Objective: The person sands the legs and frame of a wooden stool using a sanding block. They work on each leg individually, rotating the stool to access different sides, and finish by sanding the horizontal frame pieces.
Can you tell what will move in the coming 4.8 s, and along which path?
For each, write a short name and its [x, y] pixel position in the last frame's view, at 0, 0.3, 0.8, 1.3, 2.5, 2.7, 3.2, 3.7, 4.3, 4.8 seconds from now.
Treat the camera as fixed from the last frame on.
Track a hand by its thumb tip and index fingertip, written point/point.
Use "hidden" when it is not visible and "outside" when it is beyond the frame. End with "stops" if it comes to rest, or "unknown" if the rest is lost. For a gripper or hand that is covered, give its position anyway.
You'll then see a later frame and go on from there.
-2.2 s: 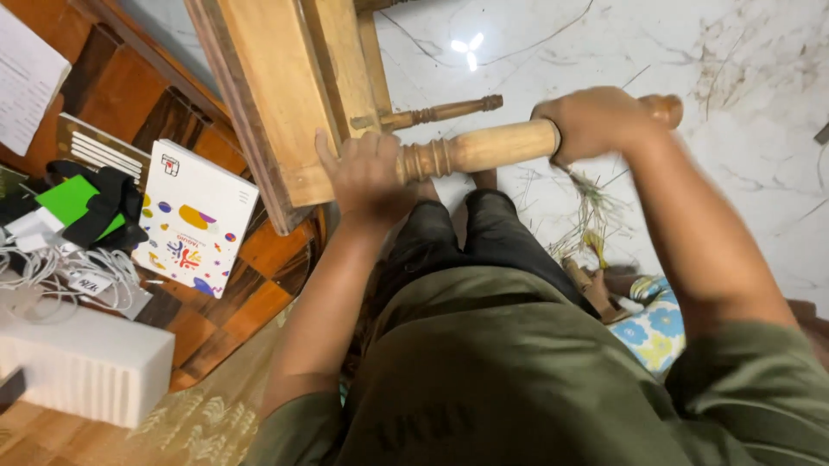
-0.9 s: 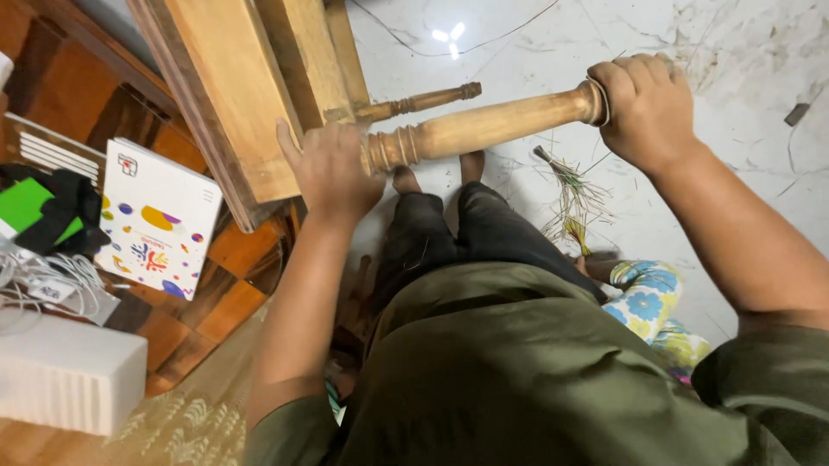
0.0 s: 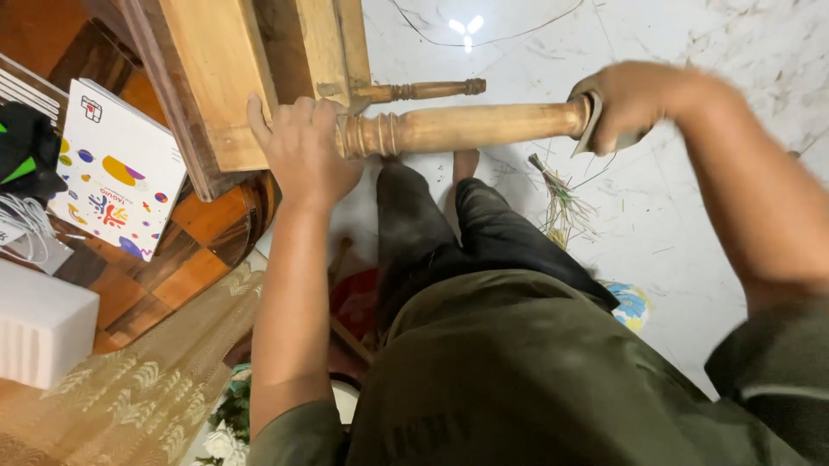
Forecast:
wooden stool with turned legs: [288, 80] [290, 88] [284, 89] [283, 84] [289, 79] [289, 79] [283, 69] [285, 59] [278, 54] [277, 57]
folded sandpaper sheet: [598, 126] [598, 119] [600, 118] [613, 118] [601, 117] [602, 116] [590, 111] [589, 110] [599, 104] [600, 110]
left hand: [354, 154]/[334, 128] [328, 156]/[334, 123] [333, 149]/[329, 114] [325, 150]/[328, 117] [354, 235]/[323, 206] [426, 203]/[425, 193] [425, 120]/[425, 116] [435, 113]/[432, 111] [423, 124]/[431, 118] [444, 130]/[438, 113]
right hand: [609, 152]/[579, 137] [602, 157]/[581, 137] [600, 159]/[588, 123] [611, 150]/[588, 140] [583, 154]/[597, 85] [600, 163]/[589, 125] [594, 152]/[582, 108] [603, 156]/[586, 121] [615, 149]/[589, 124] [608, 160]/[581, 112]

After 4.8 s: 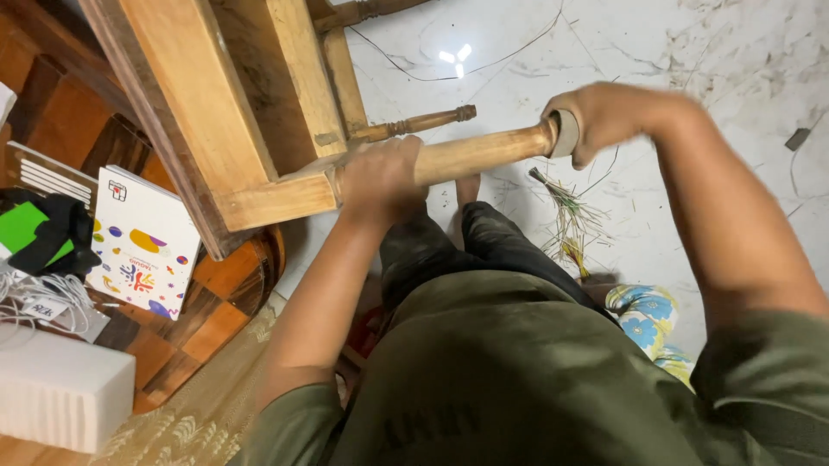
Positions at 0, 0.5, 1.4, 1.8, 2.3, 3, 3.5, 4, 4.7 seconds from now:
wooden stool with turned legs: [269, 127] [277, 118] [278, 123] [278, 116] [275, 119] [268, 100] [271, 106] [274, 109] [266, 105]
folded sandpaper sheet: [565, 132] [632, 173] [625, 134] [630, 139] [622, 99] [618, 85] [640, 149] [603, 88] [578, 93]
right hand: [581, 177]/[549, 136] [601, 194]/[631, 157] [595, 122]/[614, 121] [592, 127]/[616, 128] [596, 97]/[628, 97] [592, 93]/[623, 90] [593, 126]/[631, 139] [569, 91]/[611, 86] [568, 89]/[584, 97]

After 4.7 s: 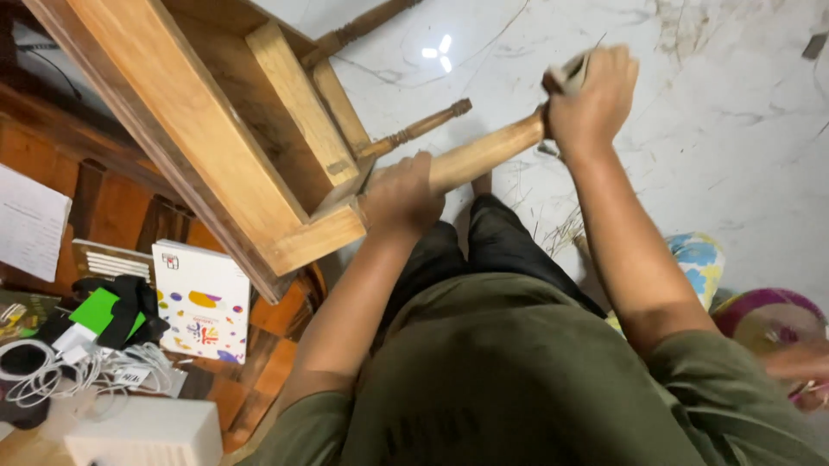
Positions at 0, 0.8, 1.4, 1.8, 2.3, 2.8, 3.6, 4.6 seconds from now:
wooden stool with turned legs: [282, 153] [277, 172] [277, 166] [272, 161] [278, 166] [266, 166] [279, 160] [286, 177]
folded sandpaper sheet: [569, 75] [479, 185] [558, 132] [493, 182] [542, 102] [635, 94] [577, 122] [551, 200]
left hand: [424, 182]/[425, 178] [425, 188]/[423, 168] [428, 192]/[423, 168] [426, 193]/[425, 168] [434, 196]/[425, 166] [424, 194]/[423, 163] [428, 190]/[425, 164] [504, 221]/[502, 181]
right hand: [558, 73]/[575, 78] [450, 176]/[465, 180] [481, 157]/[505, 156] [479, 162]/[506, 168] [535, 89]/[556, 100] [617, 84]/[641, 86] [546, 107]/[576, 110] [585, 173]/[564, 173]

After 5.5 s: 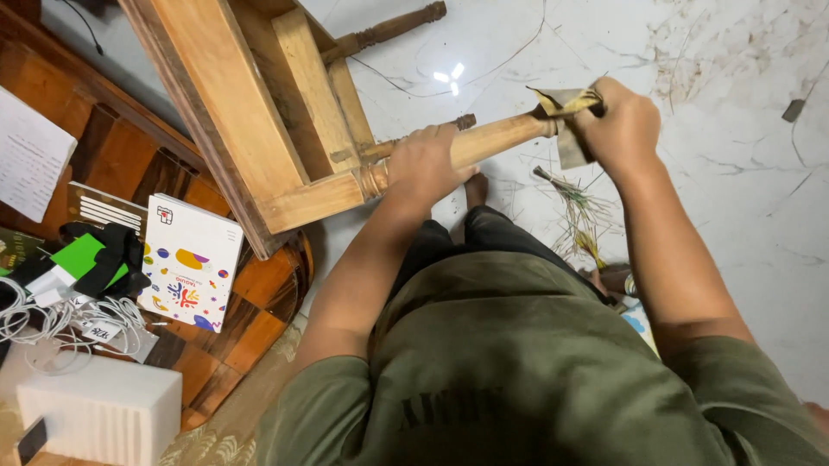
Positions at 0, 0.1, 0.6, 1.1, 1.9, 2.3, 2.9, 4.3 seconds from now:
wooden stool with turned legs: [295, 129] [296, 126] [295, 127] [313, 123] [324, 119] [307, 118] [312, 126] [313, 129]
folded sandpaper sheet: [571, 119] [568, 116] [570, 128] [559, 191] [614, 108] [590, 93] [577, 80] [572, 64]
left hand: [478, 171]/[452, 143] [476, 170]/[452, 142] [473, 170]/[453, 141] [566, 167]/[554, 147] [536, 123]/[534, 100] [524, 131]/[484, 132] stops
right hand: [581, 109]/[594, 116] [584, 108]/[598, 115] [581, 129]/[595, 125] [548, 204]/[565, 175] [602, 116]/[609, 94] [578, 104]/[576, 92] [569, 84]/[561, 79] [569, 52]/[548, 62]

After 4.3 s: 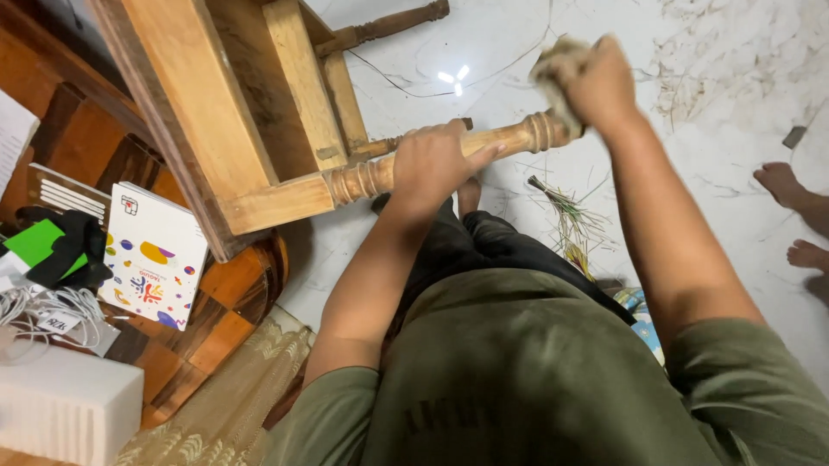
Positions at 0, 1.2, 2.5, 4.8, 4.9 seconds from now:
folded sandpaper sheet: [560, 78] [546, 126] [572, 120] [387, 157] [392, 177]
left hand: [499, 149]/[459, 144] [503, 152]/[461, 136] [409, 182]/[404, 170] [355, 220]/[323, 159] [372, 227]/[351, 166]
right hand: [557, 64]/[535, 73] [562, 161]/[550, 121] [603, 144]/[573, 128] [382, 195]/[376, 160] [398, 208]/[391, 170]

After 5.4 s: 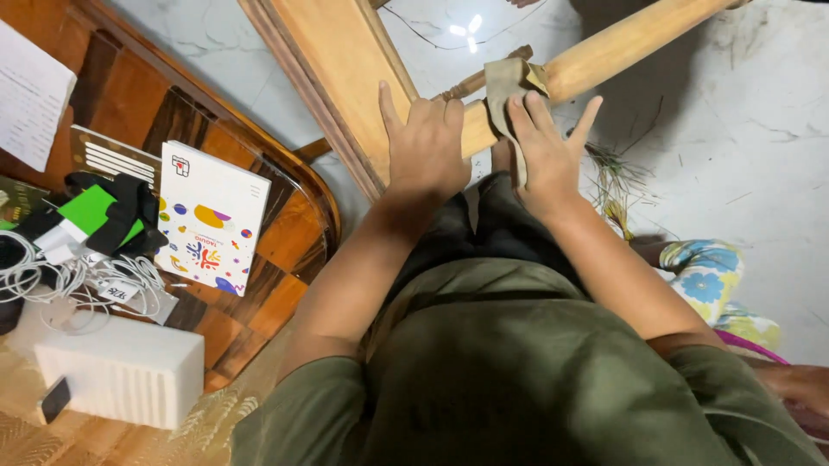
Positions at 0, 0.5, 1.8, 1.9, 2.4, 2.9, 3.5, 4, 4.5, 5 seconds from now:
wooden stool with turned legs: [378, 75] [375, 58] [364, 67] [362, 66] [365, 61] [371, 68] [360, 65] stops
folded sandpaper sheet: [512, 101] [510, 57] [539, 82] [544, 94] [595, 161] [617, 170] [545, 25] [543, 61] [538, 73] [504, 35]
left hand: [445, 147]/[453, 117] [462, 138]/[456, 99] [448, 132]/[452, 116] [448, 132]/[453, 116] [476, 146]/[466, 107] [585, 179]/[573, 168] [515, 140]/[507, 87] [514, 139]/[505, 101] [513, 138]/[507, 93] [513, 140]/[509, 80]
right hand: [510, 130]/[510, 91] [514, 113]/[502, 72] [545, 117]/[530, 94] [548, 126]/[535, 106] [603, 162]/[597, 153] [637, 177]/[620, 165] [550, 52]/[581, 8] [558, 69]/[566, 44] [550, 78]/[561, 52] [521, 42]/[538, 35]

